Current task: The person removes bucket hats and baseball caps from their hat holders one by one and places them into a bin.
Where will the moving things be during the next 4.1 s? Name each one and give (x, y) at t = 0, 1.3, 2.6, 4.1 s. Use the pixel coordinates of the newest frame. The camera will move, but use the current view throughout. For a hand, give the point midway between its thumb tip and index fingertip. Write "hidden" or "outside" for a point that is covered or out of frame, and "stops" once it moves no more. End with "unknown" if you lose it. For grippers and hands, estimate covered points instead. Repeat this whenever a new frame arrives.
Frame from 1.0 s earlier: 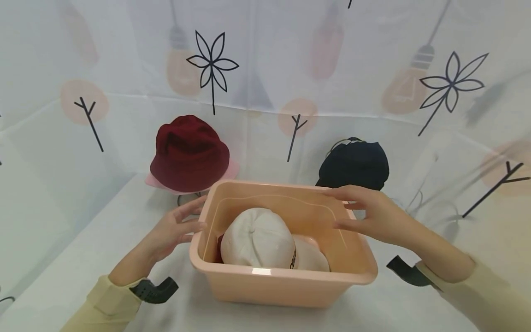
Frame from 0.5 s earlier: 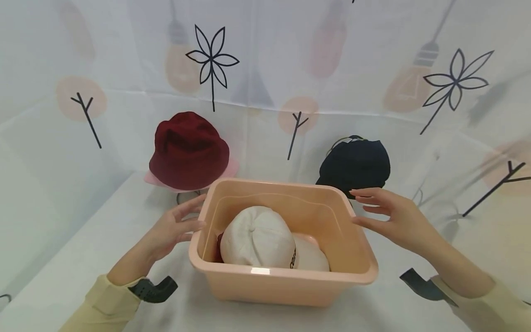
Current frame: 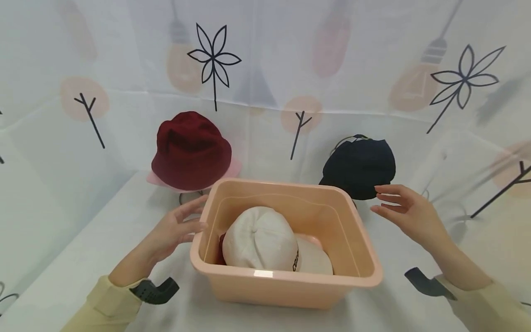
black baseball cap: (361, 166) (358, 166) (370, 156) (411, 128)
right hand: (382, 200) (381, 179) (406, 152) (466, 117)

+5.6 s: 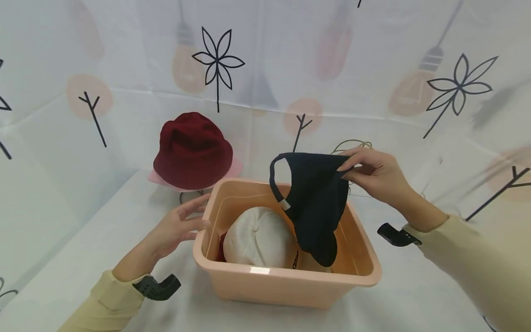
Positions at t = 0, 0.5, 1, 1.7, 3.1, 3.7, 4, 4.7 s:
black baseball cap: (316, 198) (292, 223) (279, 235) (270, 240) stops
right hand: (351, 175) (316, 196) (283, 210) (273, 239) (272, 215) (304, 201) (328, 202) (362, 217)

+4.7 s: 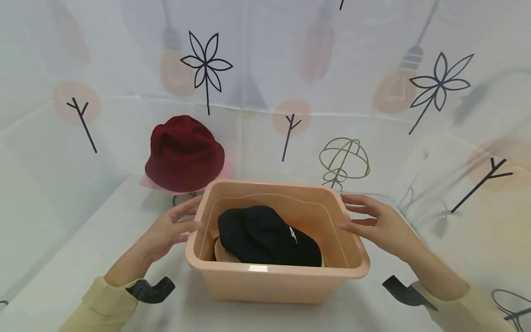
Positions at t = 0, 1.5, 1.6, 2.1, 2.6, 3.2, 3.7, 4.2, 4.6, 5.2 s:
left hand: (209, 210) (206, 211) (205, 212) (186, 207) (173, 188) (165, 162) (164, 141) (164, 137) (167, 133) (165, 129)

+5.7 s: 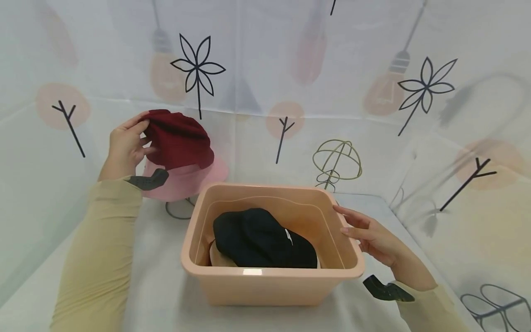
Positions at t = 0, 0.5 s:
maroon bucket hat: (178, 140) (180, 118)
left hand: (156, 113) (153, 86)

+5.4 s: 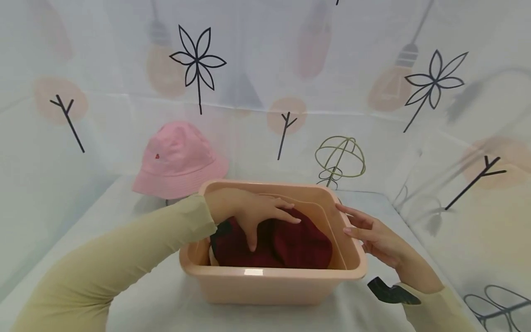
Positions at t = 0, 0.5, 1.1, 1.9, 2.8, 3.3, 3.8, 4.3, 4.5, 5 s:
pink bucket hat: (180, 161) (180, 161) (180, 161) (180, 161) (178, 161) (178, 159) (178, 159) (172, 149) (169, 142) (170, 128)
left hand: (285, 237) (277, 213) (255, 175) (187, 139) (176, 137) (170, 135) (165, 135) (155, 122) (149, 114) (142, 95)

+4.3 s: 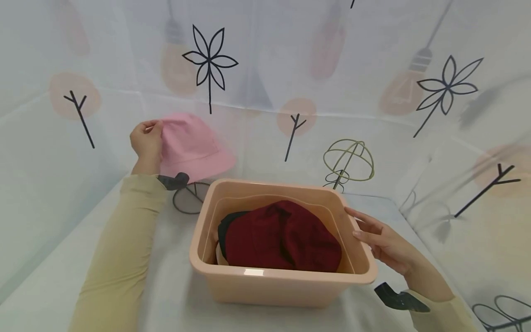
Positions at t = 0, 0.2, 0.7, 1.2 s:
pink bucket hat: (191, 149) (189, 142) (189, 128) (194, 112)
left hand: (167, 121) (161, 113) (155, 93) (154, 71)

